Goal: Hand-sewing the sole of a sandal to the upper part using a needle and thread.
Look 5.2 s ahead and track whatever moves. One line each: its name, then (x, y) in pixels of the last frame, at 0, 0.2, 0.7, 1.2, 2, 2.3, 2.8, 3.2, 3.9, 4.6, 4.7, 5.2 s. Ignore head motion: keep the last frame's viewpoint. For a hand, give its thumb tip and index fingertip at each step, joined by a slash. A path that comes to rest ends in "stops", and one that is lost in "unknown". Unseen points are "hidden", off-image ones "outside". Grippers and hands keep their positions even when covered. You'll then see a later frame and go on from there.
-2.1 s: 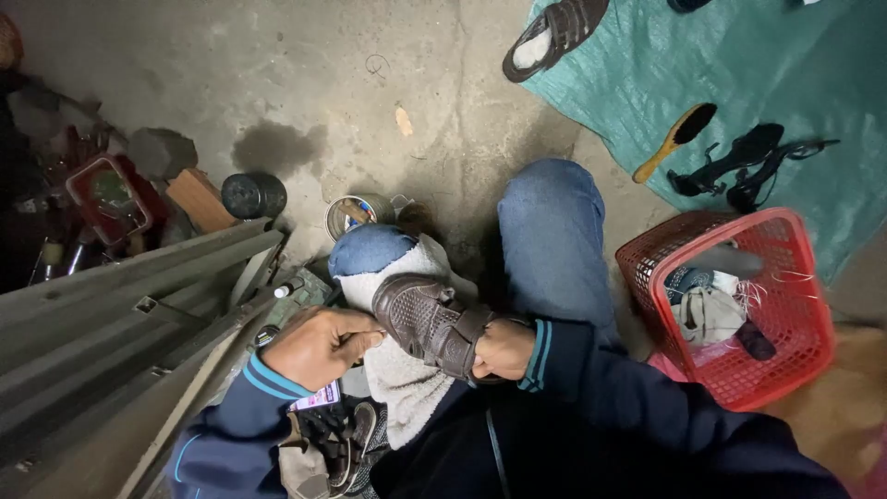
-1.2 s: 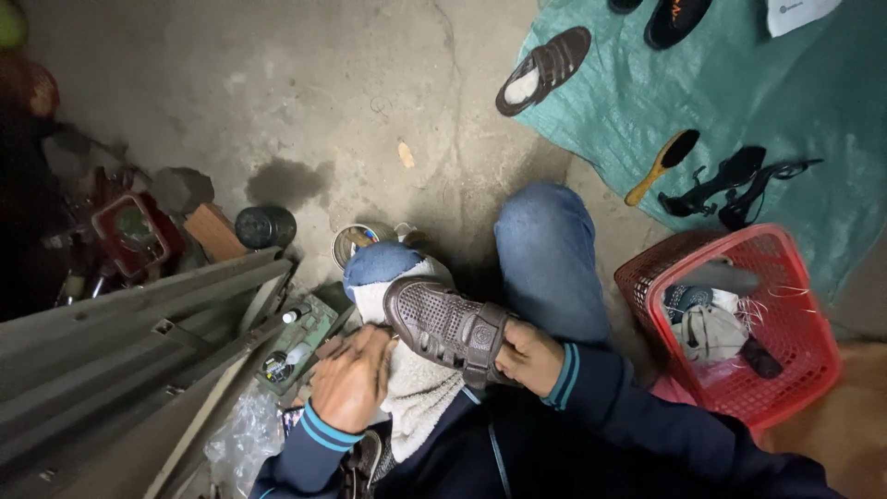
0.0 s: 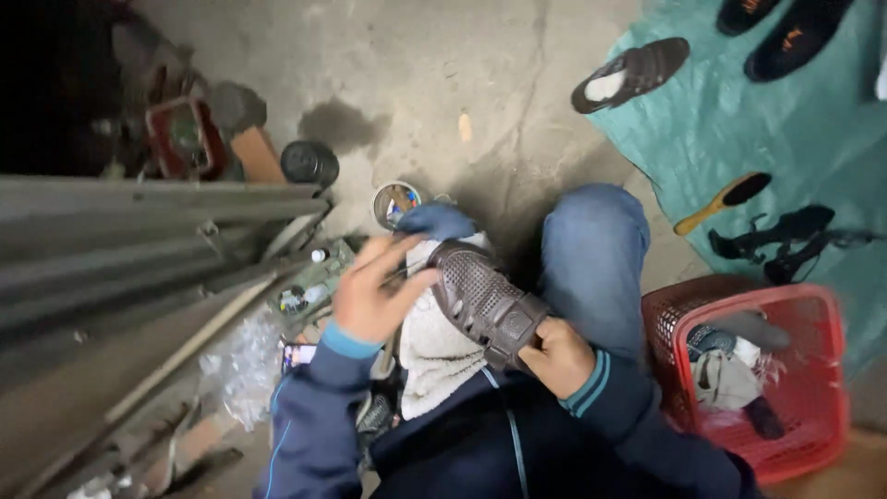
brown perforated leather sandal: (488, 305) (495, 313) (499, 313) (463, 291) (483, 293) (480, 291) (482, 288) (462, 286) (502, 307) (505, 303) (509, 302) (450, 276)
sewing awl needle: hidden hidden (368, 256) (383, 303) (414, 305) (401, 348) (405, 333) (391, 351) (319, 348) (411, 274) (408, 277) (395, 292)
dark sewing thread: hidden hidden (415, 296) (415, 296) (438, 302) (426, 289) (428, 286) (421, 291) (416, 290) (437, 255) (437, 259) (421, 269)
left hand: (444, 275)/(426, 241) (458, 273)/(452, 243) (402, 243)/(398, 222) (409, 284)/(416, 278) (431, 284)/(433, 290) (434, 351)/(439, 343) (435, 328)/(439, 324) (428, 344)/(411, 362) (339, 318)/(332, 331) (448, 273)/(434, 260) (440, 273)/(437, 259) (419, 271)/(409, 269)
right hand: (517, 353)/(509, 337) (583, 374)/(576, 344) (565, 295)/(570, 259) (436, 322)/(439, 243) (457, 306)/(443, 228) (457, 306)/(435, 251) (461, 306)/(437, 248) (442, 301)/(426, 252) (576, 365)/(585, 298) (738, 399)/(728, 375) (711, 372)/(720, 328) (437, 306)/(435, 222)

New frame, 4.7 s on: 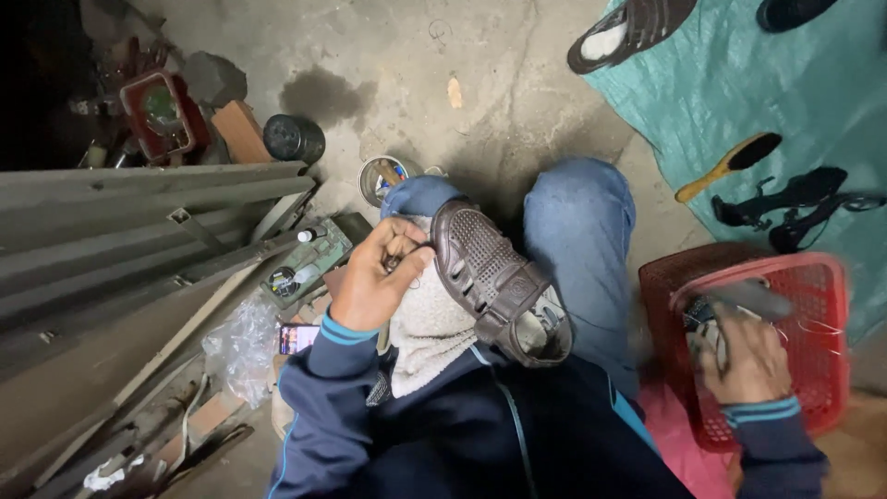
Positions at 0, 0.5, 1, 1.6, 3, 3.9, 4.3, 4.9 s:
brown perforated leather sandal: (500, 284) (439, 257) (489, 267) (529, 283) (532, 287) (499, 275) (511, 290) (511, 290)
sewing awl needle: (392, 262) (379, 278) (378, 277) hidden (451, 298) (178, 381) (277, 334) (441, 257)
dark sewing thread: (423, 241) (407, 252) (433, 257) (468, 322) (471, 291) (405, 265) (435, 252) (471, 238)
left hand: (427, 256)/(423, 241) (405, 254)/(393, 252) (409, 248)/(410, 232) (467, 267)/(472, 229) (482, 268)/(457, 205) (201, 359)/(192, 339) (287, 356)/(276, 339) (470, 255)/(472, 223)
right hand: (707, 346)/(718, 303) (425, 289)/(420, 201) (450, 294)/(450, 193) (489, 313)/(508, 199) (492, 321)/(511, 207) (472, 281)/(495, 202) (582, 347)/(573, 312) (640, 367)/(621, 339)

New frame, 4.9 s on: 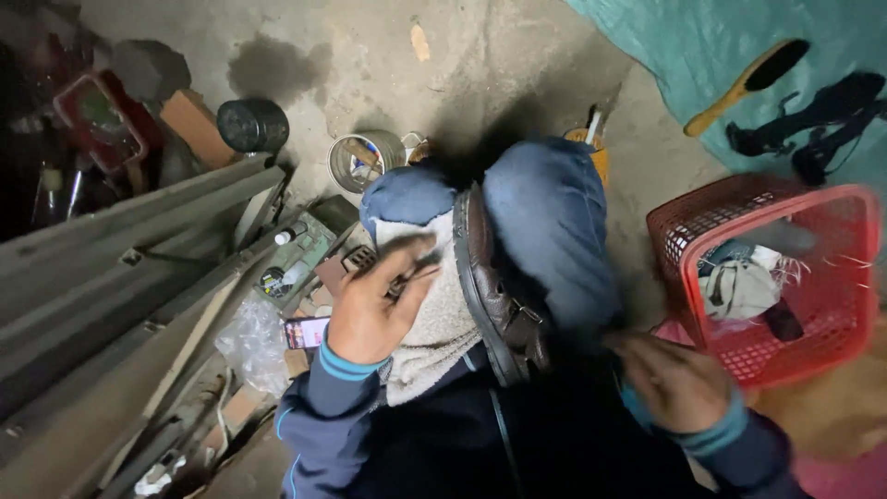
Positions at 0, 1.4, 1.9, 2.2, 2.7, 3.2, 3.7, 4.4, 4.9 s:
brown perforated leather sandal: (499, 288) (499, 288) (499, 288) (499, 288) (458, 278) (379, 303) (381, 302) (383, 302) (397, 285)
sewing awl needle: (396, 287) (403, 290) (383, 288) (376, 285) (394, 300) (299, 325) (299, 328) (302, 326) (316, 307)
left hand: (430, 280)/(429, 243) (444, 268)/(449, 255) (432, 270)/(439, 261) (420, 271)/(435, 266) (436, 289)/(428, 257) (344, 310)/(336, 277) (350, 315)/(336, 276) (353, 314)/(334, 270) (359, 297)/(357, 263)
right hand: (632, 367)/(612, 339) (564, 360)/(549, 331) (577, 358)/(554, 329) (580, 368)/(555, 334) (495, 387)/(483, 366) (451, 380)/(429, 360) stops

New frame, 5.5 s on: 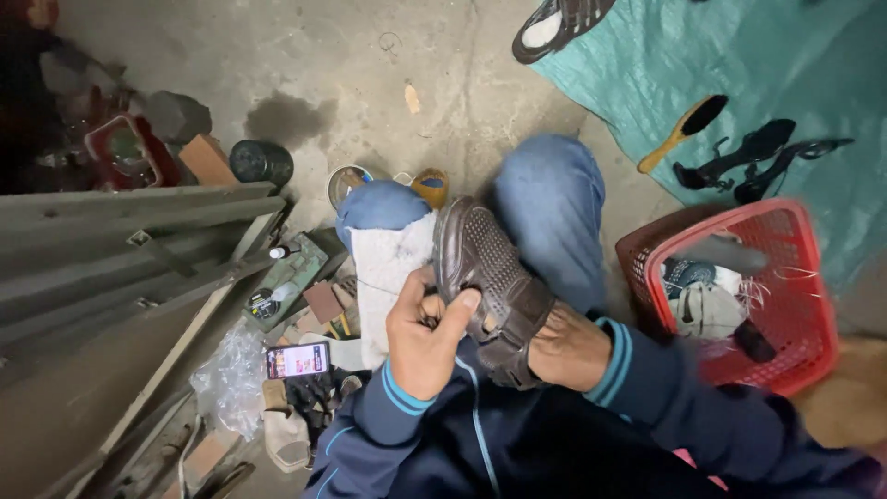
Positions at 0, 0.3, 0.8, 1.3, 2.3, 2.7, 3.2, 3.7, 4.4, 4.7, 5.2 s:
sewing awl needle: (427, 320) (433, 332) (334, 301) (383, 248) (394, 305) (394, 322) (413, 247) (423, 242) stops
left hand: (468, 298)/(453, 279) (479, 311)/(449, 270) (381, 275)/(378, 263) (362, 286)/(365, 250) (352, 363)/(368, 321) (348, 386)/(370, 340) (385, 283)/(410, 257) (373, 285)/(407, 247) stops
right hand: (524, 361)/(514, 348) (518, 348)/(506, 337) (522, 302)/(512, 296) (510, 299)/(501, 293) (500, 294)/(488, 290) (508, 299)/(494, 295) (538, 324)/(523, 319) stops

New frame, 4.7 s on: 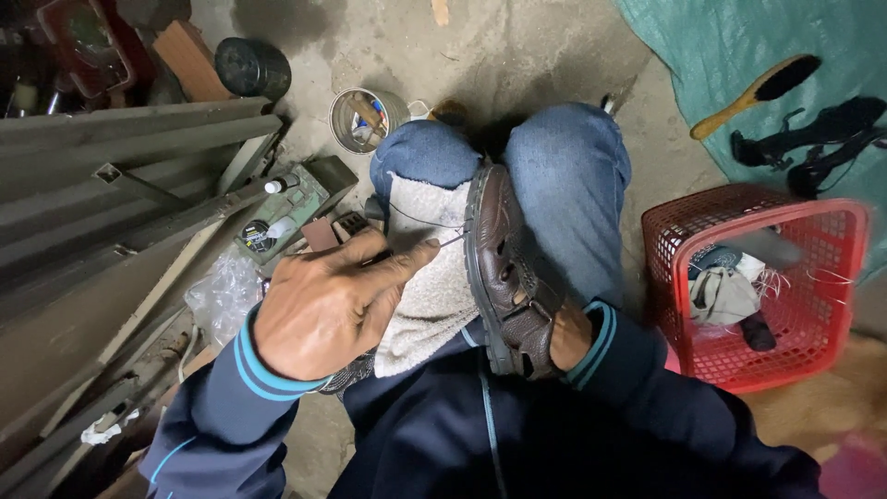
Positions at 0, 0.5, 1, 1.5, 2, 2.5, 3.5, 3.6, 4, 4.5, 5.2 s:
brown perforated leather sandal: (513, 272) (512, 272) (504, 269) (511, 276) (511, 277) (509, 269) (508, 274) (506, 278) (493, 290) (482, 287) (486, 285)
sewing awl needle: (448, 243) (446, 242) (450, 227) (477, 228) (491, 225) (485, 223) (480, 225) (463, 233) (440, 256) (425, 259) (439, 259)
left hand: (384, 287)/(426, 246) (381, 284)/(429, 244) (375, 266)/(429, 229) (414, 246)/(458, 218) (439, 263)/(455, 269) (452, 250)/(466, 240) (441, 254)/(461, 241) (417, 254)/(444, 242) (391, 296)/(425, 258) (376, 310)/(405, 258) (397, 302)/(422, 279)
right hand: (548, 308)/(531, 301) (549, 306)/(530, 300) (550, 305)/(529, 299) (545, 305)/(524, 298) (544, 300)/(521, 293) (549, 297)/(525, 291) (579, 333)/(539, 322) (581, 337)/(541, 326) (623, 355)/(585, 344) (462, 276)/(459, 195) (454, 269)/(470, 189)

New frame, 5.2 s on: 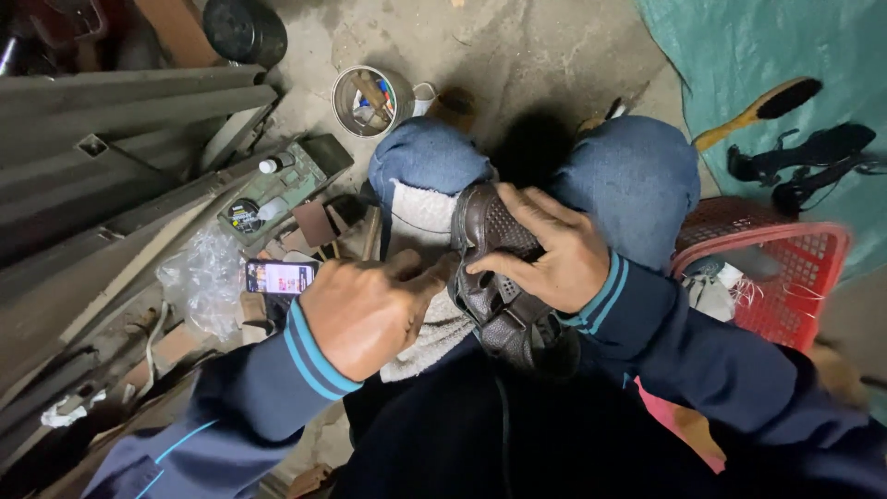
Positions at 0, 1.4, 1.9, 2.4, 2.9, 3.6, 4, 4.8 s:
brown perforated leather sandal: (507, 284) (498, 284) (505, 293) (506, 295) (504, 290) (500, 269) (507, 257) (508, 258)
sewing awl needle: (462, 255) (424, 263) (428, 265) (430, 270) (430, 263) (432, 264) (431, 256) (436, 254)
left hand: (416, 298)/(442, 274) (398, 279)/(413, 262) (399, 287)/(413, 265) (406, 285)/(410, 267) (403, 282)/(409, 264) (412, 282)/(421, 261) (413, 262)/(439, 252) (422, 261)/(430, 255)
right hand: (473, 264)/(498, 183) (635, 360)/(646, 331) (672, 446)/(654, 451) (797, 338)/(814, 342) (626, 382)/(627, 371) (558, 330)/(547, 344) (541, 285)/(544, 306) (530, 274)/(534, 288)

